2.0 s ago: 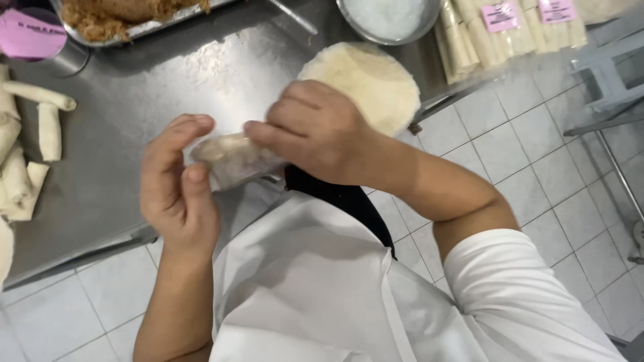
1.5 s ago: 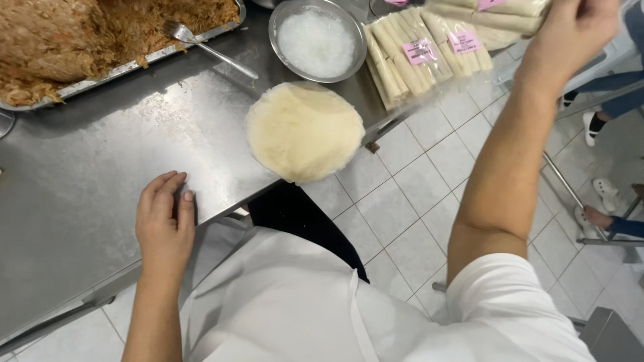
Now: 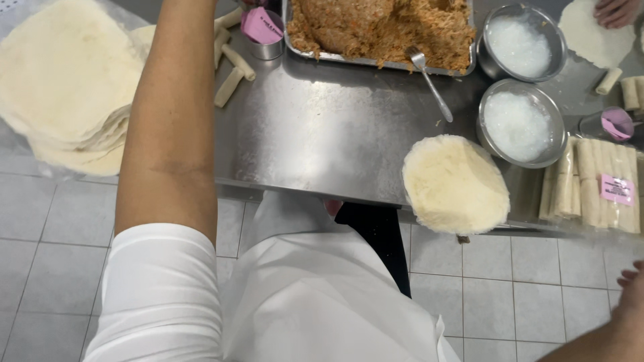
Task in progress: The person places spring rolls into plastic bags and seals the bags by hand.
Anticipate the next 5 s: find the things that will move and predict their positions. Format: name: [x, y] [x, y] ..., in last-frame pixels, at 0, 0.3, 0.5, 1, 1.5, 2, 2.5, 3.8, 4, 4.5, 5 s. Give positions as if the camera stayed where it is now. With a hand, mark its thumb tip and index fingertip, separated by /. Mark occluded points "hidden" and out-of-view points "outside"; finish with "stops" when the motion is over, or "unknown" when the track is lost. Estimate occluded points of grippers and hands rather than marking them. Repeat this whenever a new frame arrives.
clear plastic bag: hidden hidden [439, 191] [345, 184] [342, 139] [324, 129] stops
spring roll: hidden hidden hidden hidden hidden hidden [264, 123] [283, 153] [281, 170] [277, 181] [275, 194]
spring roll: hidden hidden hidden hidden hidden hidden hidden [307, 161] [301, 171] [292, 178] [288, 188]
spring roll: hidden hidden hidden hidden hidden hidden [281, 119] [240, 152] stops
right hand: [643, 251]/[624, 255] [517, 195]/[535, 175] [410, 225]/[469, 153] [383, 244]/[374, 220] [374, 163]/[390, 140] [382, 164]/[392, 147] [382, 166]/[386, 152] [308, 171]/[316, 141] [300, 181]/[306, 149] [295, 185]/[298, 160] [289, 189]/[287, 169]

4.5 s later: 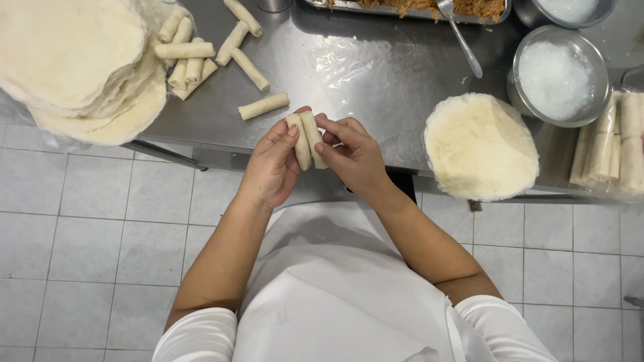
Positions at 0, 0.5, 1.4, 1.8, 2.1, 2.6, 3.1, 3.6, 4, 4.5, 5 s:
spring roll: [299, 141] [295, 156] [240, 157] [252, 147] [257, 147] [212, 162] [236, 147] [235, 150] [221, 168] [259, 148] [284, 154]
spring roll: [314, 139] [308, 150] [250, 150] [268, 146] [269, 145] [222, 157] [247, 140] [246, 145] [232, 162] [270, 144] [296, 151]
spring roll: [264, 106] [264, 106] [247, 112] [270, 139] [270, 139] [221, 153] [249, 137] [245, 142] [224, 160] [276, 142] [313, 151]
spring roll: [250, 69] [250, 69] [250, 69] [250, 69] [250, 69] [242, 63] [261, 119] [268, 93] [273, 83] [280, 71] [280, 71]
spring roll: [231, 43] [231, 43] [231, 43] [231, 43] [231, 43] [231, 43] [231, 43] [231, 43] [236, 55] [295, 136] [322, 148]
left hand: [302, 126]/[312, 108] [294, 138]/[306, 130] [260, 162]/[254, 144] [272, 148]/[263, 130] [273, 144]/[270, 129] [239, 156]/[228, 136] [264, 145]/[252, 130] [265, 146]/[252, 122] [247, 163]/[240, 144] [292, 147]/[277, 125] [314, 158]/[305, 136]
right hand: [317, 146]/[320, 119] [309, 151]/[306, 130] [264, 110]/[258, 102] [281, 149]/[278, 120] [278, 152]/[276, 126] [252, 75]/[248, 65] [266, 138]/[260, 107] [276, 86]/[267, 77] [239, 48]/[238, 42] [300, 143]/[297, 115] [326, 148]/[324, 127]

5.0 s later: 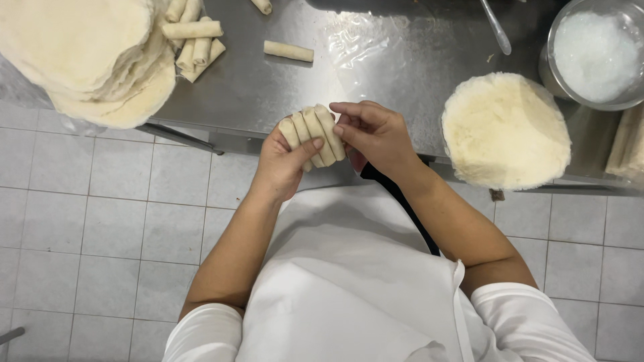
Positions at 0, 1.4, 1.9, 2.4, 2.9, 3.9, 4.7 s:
clear plastic bag: [372, 60] [372, 60] [372, 60] [372, 60] [368, 80] [381, 79] [390, 105]
spring roll: [292, 138] [292, 145] [345, 138] [399, 131] [399, 117] hidden [364, 118]
spring roll: [304, 135] [300, 137] [354, 130] [408, 124] [409, 112] hidden [373, 112]
spring roll: [318, 135] [310, 132] [364, 125] [418, 117] [418, 106] [383, 111] [381, 106]
spring roll: [330, 132] [318, 127] [343, 168] [430, 112] [429, 104] [396, 105] [391, 100]
left hand: [322, 142]/[314, 119] [317, 134]/[312, 110] [328, 145]/[335, 130] [384, 110]/[382, 86] [383, 144]/[379, 146] [415, 136]/[437, 111] [410, 154]/[432, 143]
right hand: [333, 132]/[331, 109] [312, 171]/[317, 114] [352, 160]/[324, 152] [425, 133]/[438, 104] [424, 118]/[440, 96] [417, 142]/[416, 122] [398, 127]/[400, 95]

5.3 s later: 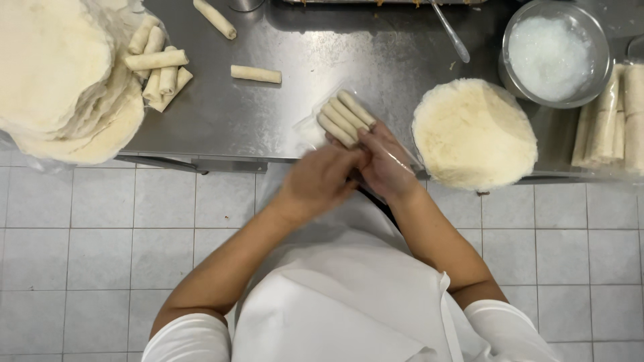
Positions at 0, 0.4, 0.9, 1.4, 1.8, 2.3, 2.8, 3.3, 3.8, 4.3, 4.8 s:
clear plastic bag: [354, 136] [361, 121] [361, 111] [345, 106] [345, 101] [356, 102] stops
spring roll: [334, 130] [339, 115] [336, 103] [319, 93] [320, 86] stops
spring roll: [341, 122] [346, 108] [343, 94] [329, 88] stops
spring roll: [349, 116] [354, 102] [351, 88] [337, 82] stops
spring roll: [357, 109] [361, 95] [357, 81] [344, 74] stops
spring roll: [214, 18] [214, 18] [214, 18] [214, 18] [214, 18] [214, 18] [214, 18] [226, 19] [329, 136] [337, 156] [330, 158]
left hand: [356, 172]/[359, 150] [335, 136]/[333, 138] [323, 118]/[324, 120] [329, 119]/[328, 123] [341, 119]/[337, 118] [167, 76]/[154, 25] [191, 76]/[187, 64] [207, 22]/[212, 15] [334, 151]/[333, 137] [322, 153]/[337, 120] [323, 146]/[329, 122]
right hand: [356, 123]/[353, 103] [350, 131]/[352, 97] [375, 138]/[366, 120] [349, 132]/[332, 116] [352, 126]/[337, 112] [441, 184]/[429, 156] [408, 177]/[393, 157] [420, 179]/[407, 159] [326, 166]/[336, 126] [344, 173]/[348, 141] [336, 173]/[339, 142]

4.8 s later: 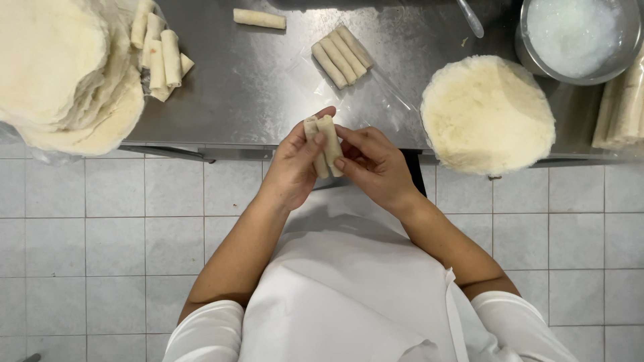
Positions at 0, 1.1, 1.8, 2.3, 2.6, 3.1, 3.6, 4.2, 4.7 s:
clear plastic bag: [357, 82] [357, 82] [350, 89] [335, 97] [328, 106] [326, 103] [336, 97] [334, 118] [342, 111]
spring roll: [329, 65] [329, 65] [329, 65] [329, 65] [329, 65] [329, 65] [329, 65] [314, 103] [321, 92]
spring roll: [338, 60] [338, 60] [338, 60] [338, 60] [338, 60] [338, 60] [338, 60] [323, 96] [330, 86]
spring roll: [347, 54] [347, 54] [347, 54] [347, 54] [347, 54] [347, 54] [347, 54] [331, 90] [338, 79]
spring roll: [355, 47] [355, 47] [355, 47] [355, 47] [355, 47] [355, 47] [355, 47] [339, 83] [345, 72]
spring roll: [331, 146] [361, 184] [378, 121] [334, 114] [322, 113] [312, 100] [320, 95] [307, 113] [315, 102]
spring roll: [316, 148] [351, 183] [336, 146] [326, 121] [314, 121] [302, 104] [310, 97] [302, 122] [307, 112]
left hand: [323, 134]/[330, 108] [357, 196]/[354, 172] [382, 130]/[394, 97] [355, 147]/[368, 126] [350, 156]/[369, 134] [338, 163]/[314, 123] [337, 155]/[343, 123] [294, 115]/[274, 74] [274, 78]/[267, 48]
right hand: [338, 161]/[340, 128] [375, 182]/[366, 166] [382, 148]/[394, 115] [346, 137]/[347, 113] [334, 137]/[334, 106] [336, 158]/[324, 120] [333, 140]/[323, 121] [340, 145]/[326, 117] [353, 131]/[335, 129]

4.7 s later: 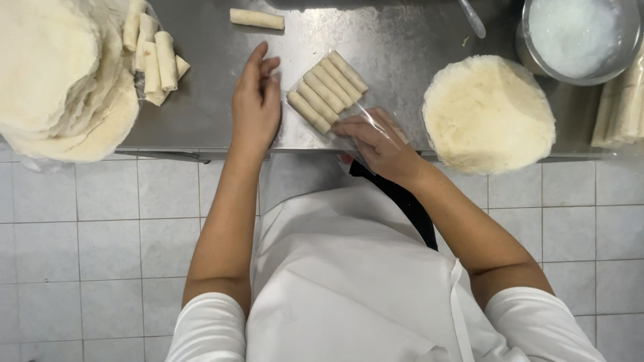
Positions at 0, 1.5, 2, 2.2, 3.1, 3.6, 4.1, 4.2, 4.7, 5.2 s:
clear plastic bag: [344, 111] [345, 105] [341, 109] [342, 106] [326, 110] [340, 104] [338, 103] [337, 104] [335, 101] [347, 82]
spring roll: [324, 93] [325, 92] [320, 91] [321, 89] [310, 97] [322, 90] [318, 83] [319, 83] [317, 84] [322, 69]
spring roll: [333, 86] [330, 82] [327, 83] [328, 82] [320, 92] [332, 84] [328, 76] [328, 78] [327, 79] [329, 63]
spring roll: [341, 79] [337, 74] [336, 77] [337, 74] [329, 87] [343, 77] [339, 71] [339, 72] [337, 73] [337, 58]
spring roll: [348, 72] [343, 65] [343, 69] [343, 65] [337, 81] [352, 72] [349, 64] [348, 65] [347, 67] [342, 55]
spring roll: [317, 103] [321, 104] [312, 102] [313, 100] [300, 98] [314, 95] [309, 90] [311, 91] [308, 91] hidden
spring roll: [309, 113] [315, 115] [307, 115] [310, 113] [291, 105] [306, 102] [302, 98] [303, 100] [302, 99] hidden
left hand: [274, 78]/[267, 48] [313, 70]/[297, 35] [312, 83]/[298, 38] [316, 90]/[301, 40] [262, 65]/[240, 30] [300, 75]/[298, 50] [314, 91]/[302, 52] [315, 92]/[302, 53] [314, 92]/[303, 53] [325, 76]/[319, 37]
right hand: [356, 132]/[338, 130] [356, 113]/[352, 95] [341, 128]/[337, 114] [340, 126]/[339, 108] [331, 138]/[311, 127] [348, 134]/[336, 124] [346, 124]/[339, 108] [338, 126]/[341, 117] [329, 139]/[327, 122] [362, 118]/[345, 89]

